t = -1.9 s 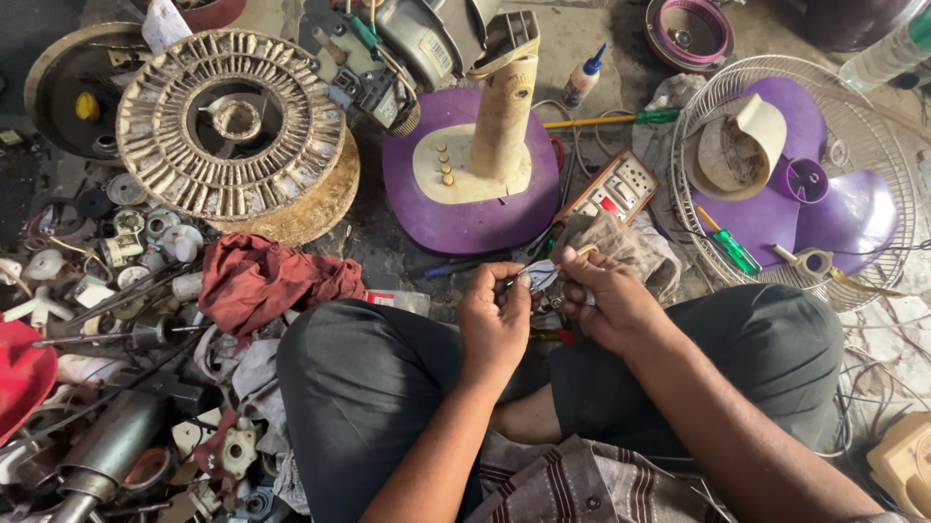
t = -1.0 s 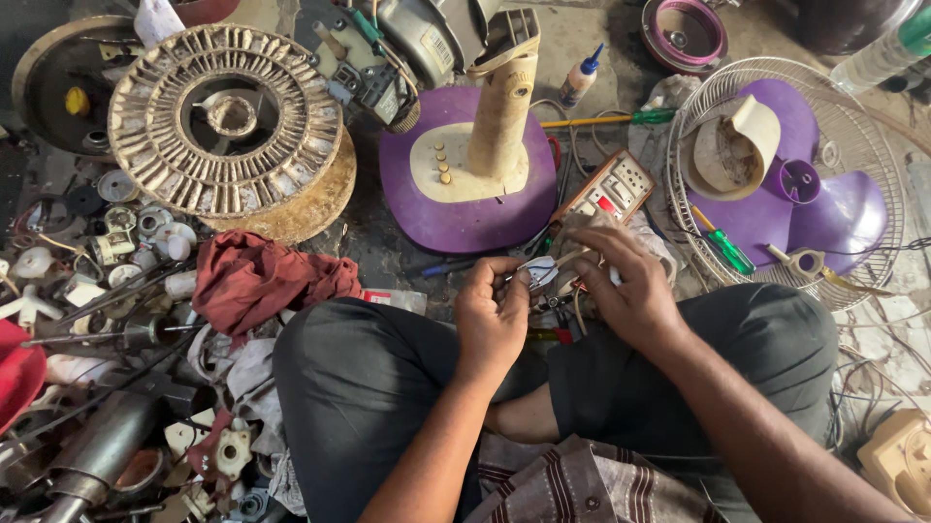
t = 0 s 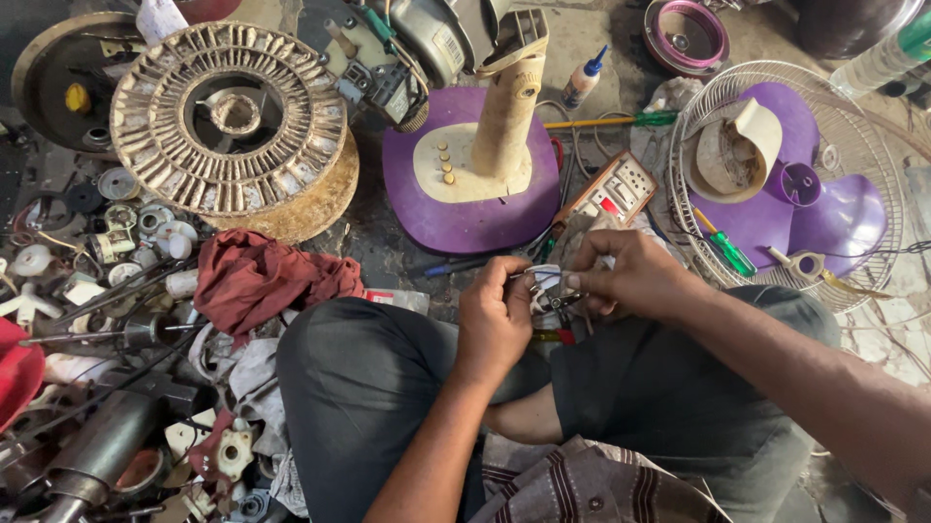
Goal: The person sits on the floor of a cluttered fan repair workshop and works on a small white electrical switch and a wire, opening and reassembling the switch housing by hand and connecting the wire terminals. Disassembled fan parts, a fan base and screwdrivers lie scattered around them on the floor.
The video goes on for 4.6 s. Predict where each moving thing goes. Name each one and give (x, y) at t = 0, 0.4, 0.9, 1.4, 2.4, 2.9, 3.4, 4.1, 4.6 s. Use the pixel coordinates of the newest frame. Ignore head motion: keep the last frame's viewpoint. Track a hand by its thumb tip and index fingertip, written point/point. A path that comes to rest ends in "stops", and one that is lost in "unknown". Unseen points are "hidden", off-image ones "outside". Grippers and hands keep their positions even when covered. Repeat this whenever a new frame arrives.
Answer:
white two-pin plug body: (543, 279) (540, 273) (540, 273) (536, 276) (545, 283) (547, 289) (550, 287) (554, 295) (562, 291)
white plug cover: (608, 263) (607, 259) (601, 258) (592, 265) (591, 275) (593, 279) (596, 277) stops
left hand: (527, 275)/(525, 267) (525, 271)/(525, 266) (525, 271)/(526, 266) (525, 272)/(524, 269) (531, 280)/(533, 274) (535, 288)/(543, 277) (539, 287)/(545, 281) (541, 295)/(543, 293) (553, 293)/(555, 280)

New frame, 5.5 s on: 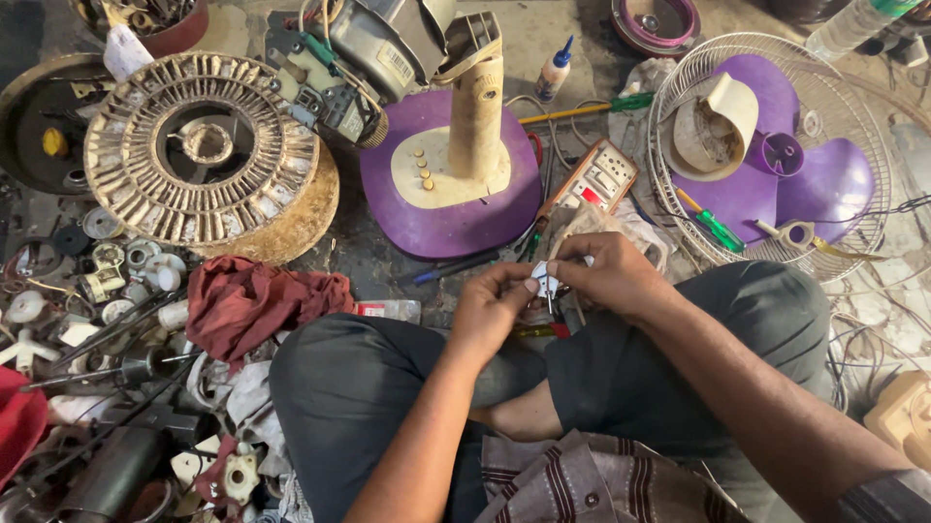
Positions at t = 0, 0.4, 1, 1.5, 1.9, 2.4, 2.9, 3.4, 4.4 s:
white two-pin plug body: (544, 279) (542, 279) (541, 283) (537, 277) (532, 278) (528, 279) (526, 282) (528, 284) (508, 286)
white plug cover: (588, 260) (585, 256) (593, 265) (589, 288) (575, 306) (572, 311) hidden hidden (569, 306)
beige power cord: (557, 241) (553, 242) (548, 246) (545, 246) (538, 247) (532, 247) (530, 249) (529, 252) (506, 259)
left hand: (534, 283)/(539, 276) (536, 280)/(536, 259) (541, 297)/(547, 260) (536, 292)/(540, 257) (533, 289)/(525, 260) (527, 288)/(513, 264) (528, 291)/(514, 267) (533, 293)/(535, 272) (518, 286)/(513, 275)
right hand: (548, 269)/(556, 276) (548, 269)/(553, 273) (555, 276)/(549, 268) (551, 291)/(543, 283) (546, 293)/(543, 278) (548, 296)/(544, 277) (546, 293)/(532, 288) (546, 295)/(535, 290) (536, 302)/(527, 276)

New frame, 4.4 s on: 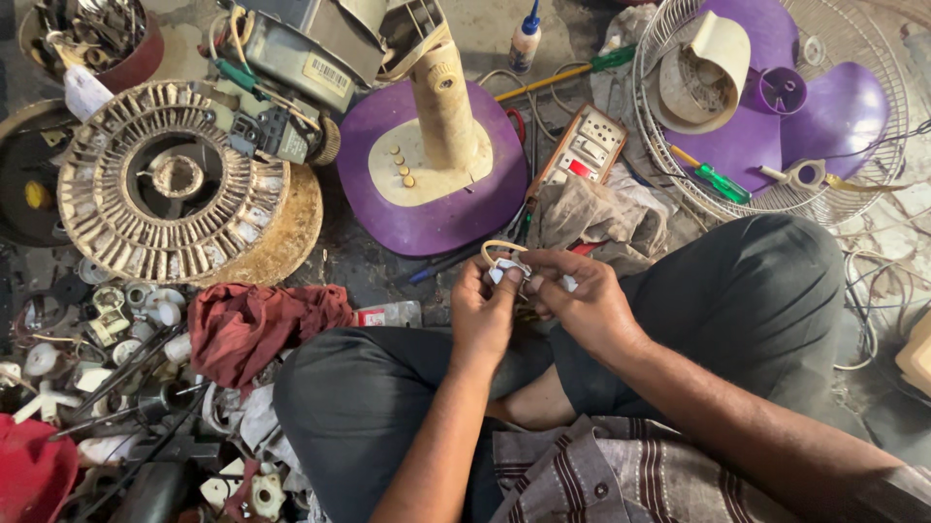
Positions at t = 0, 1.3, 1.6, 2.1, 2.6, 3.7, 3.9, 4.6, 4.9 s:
white two-pin plug body: (505, 272) (496, 267) (498, 267) (506, 264) (505, 264) (497, 265) (474, 258) (493, 252) (497, 250)
white plug cover: (569, 283) (564, 281) (565, 284) (566, 274) (568, 277) (556, 195) (554, 181) (562, 251) (573, 239)
beige power cord: (499, 244) (491, 247) (493, 246) (500, 239) (500, 240) (522, 242) (508, 243) (501, 228) (511, 235)
left hand: (515, 269)/(509, 259) (500, 261)/(497, 259) (502, 262)/(500, 258) (512, 264)/(506, 253) (512, 264)/(504, 252) (504, 265)/(478, 244) (487, 262)/(461, 242) (501, 254)/(479, 238) (507, 254)/(482, 237)
right hand: (535, 284)/(522, 258) (527, 280)/(528, 269) (528, 282)/(531, 271) (529, 272)/(538, 270) (528, 273)/(536, 271) (577, 199)/(562, 182) (568, 186)/(554, 178) (573, 242)/(544, 224) (580, 229)/(569, 218)

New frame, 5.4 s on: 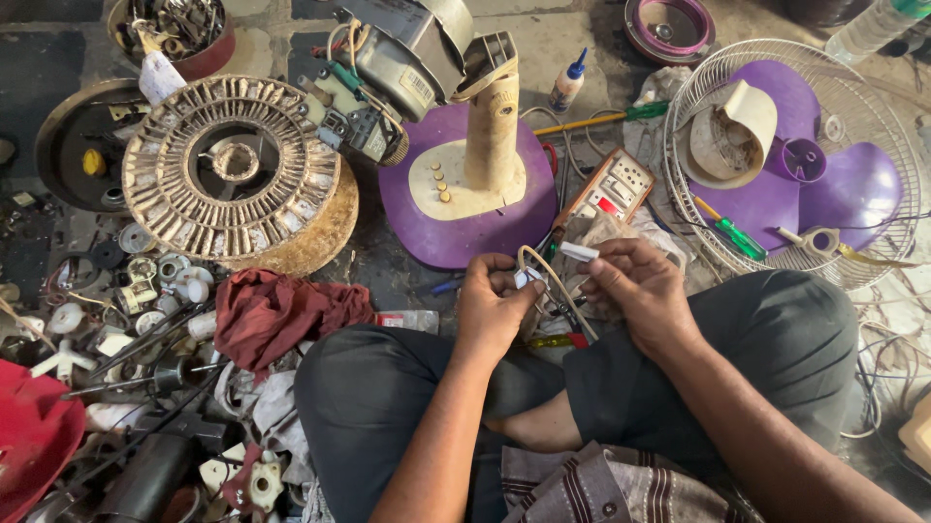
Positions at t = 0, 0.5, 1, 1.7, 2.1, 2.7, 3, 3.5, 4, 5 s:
white two-pin plug body: (527, 278) (529, 275) (528, 277) (531, 276) (543, 283) (546, 290) (550, 294) (546, 290) (537, 278) (540, 287)
white plug cover: (579, 253) (542, 278) (543, 281) (538, 275) (546, 280) (549, 287) (551, 291) (547, 287) (542, 276) (546, 286)
beige power cord: (543, 263) (527, 251) (527, 249) (534, 249) (550, 249) (547, 252) (546, 255) (551, 252) (555, 241) (569, 237)
left hand: (538, 285)/(511, 263) (541, 278)/(515, 263) (537, 277)/(522, 268) (533, 280)/(526, 264) (548, 287)/(536, 269) (549, 291)/(534, 270) (551, 295)/(535, 271) (547, 293)/(532, 274) (526, 274)/(533, 267) (532, 281)/(537, 274)
right hand: (595, 266)/(595, 255) (546, 311)/(555, 277) (549, 307)/(554, 276) (545, 309)/(546, 290) (563, 285)/(555, 267) (565, 297)/(548, 271) (566, 295)/(546, 273) (554, 283)/(545, 278) (565, 250)/(550, 263) (549, 260)/(541, 257)

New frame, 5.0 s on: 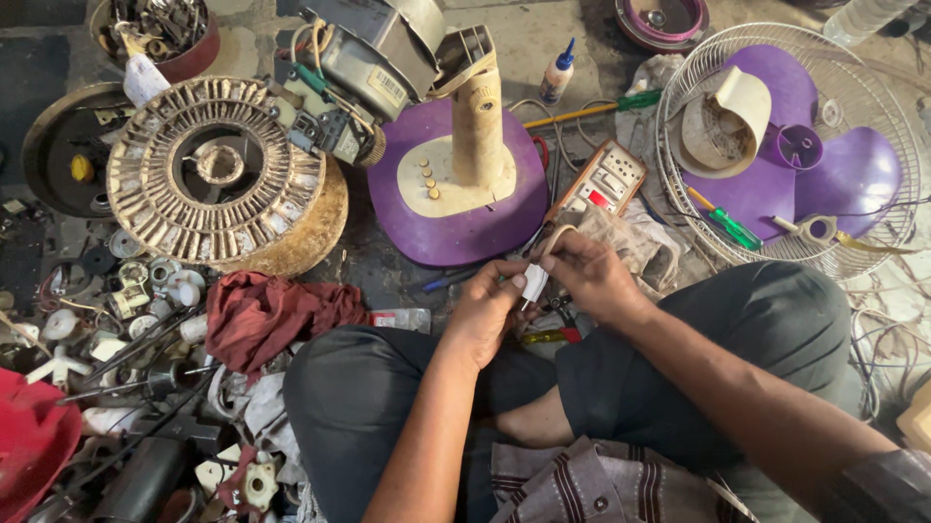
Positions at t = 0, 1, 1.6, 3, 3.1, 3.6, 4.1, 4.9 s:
white two-pin plug body: (531, 283) (521, 284) (531, 291) (553, 238) (553, 235) (555, 227) stops
white plug cover: (537, 282) (527, 283) (534, 291) (557, 235) (557, 233) (559, 225) stops
beige power cord: (559, 232) (550, 237) (565, 242) (588, 222) (589, 219) stops
left hand: (523, 277)/(528, 270) (513, 274)/(515, 268) (526, 286)/(519, 277) (448, 166)/(446, 164) (446, 164)/(441, 161) (448, 180)/(447, 180) (450, 185)/(443, 178) (451, 191)/(453, 189)
right hand: (538, 256)/(531, 253) (541, 253)/(527, 256) (526, 277)/(519, 276) (574, 228)/(559, 224) (574, 226)/(558, 221) (574, 219)/(564, 219) stops

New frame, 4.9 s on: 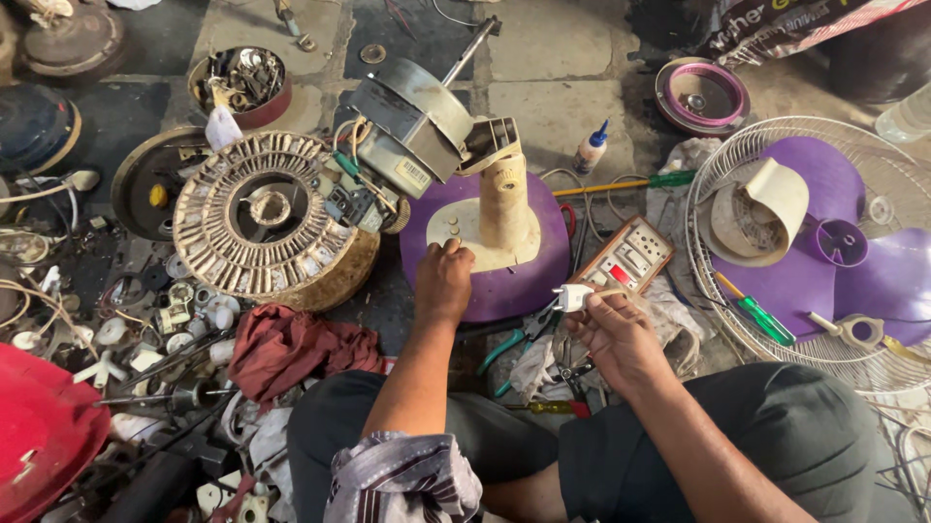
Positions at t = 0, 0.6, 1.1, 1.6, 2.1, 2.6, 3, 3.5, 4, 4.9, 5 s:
white two-pin plug body: (573, 298) (567, 301) (553, 311) (546, 315) (529, 311) (531, 312) (523, 321) stops
white plug cover: (577, 296) (571, 299) (557, 309) (550, 314) (534, 309) (534, 310) (526, 319) stops
beige power cord: (612, 292) (606, 295) (595, 300) (589, 303) (581, 309) (574, 300) (555, 309) (552, 313) hidden hidden hidden
left hand: (475, 254)/(477, 251) (562, 304)/(570, 308) (537, 313)/(549, 308) (524, 324)/(543, 310) (533, 315)/(536, 312) (524, 310)/(534, 318) (518, 315)/(528, 318) (517, 319)/(527, 323) (518, 318)/(527, 320) stops
right hand: (594, 295)/(583, 290) (592, 298)/(576, 292) (577, 308)/(561, 301) (572, 312)/(556, 306) (549, 311)/(536, 303) (545, 308)/(534, 304) (555, 283)/(560, 275) (514, 274)/(519, 264) (534, 326)/(532, 313) (530, 335)/(534, 326) (529, 333)/(533, 324)

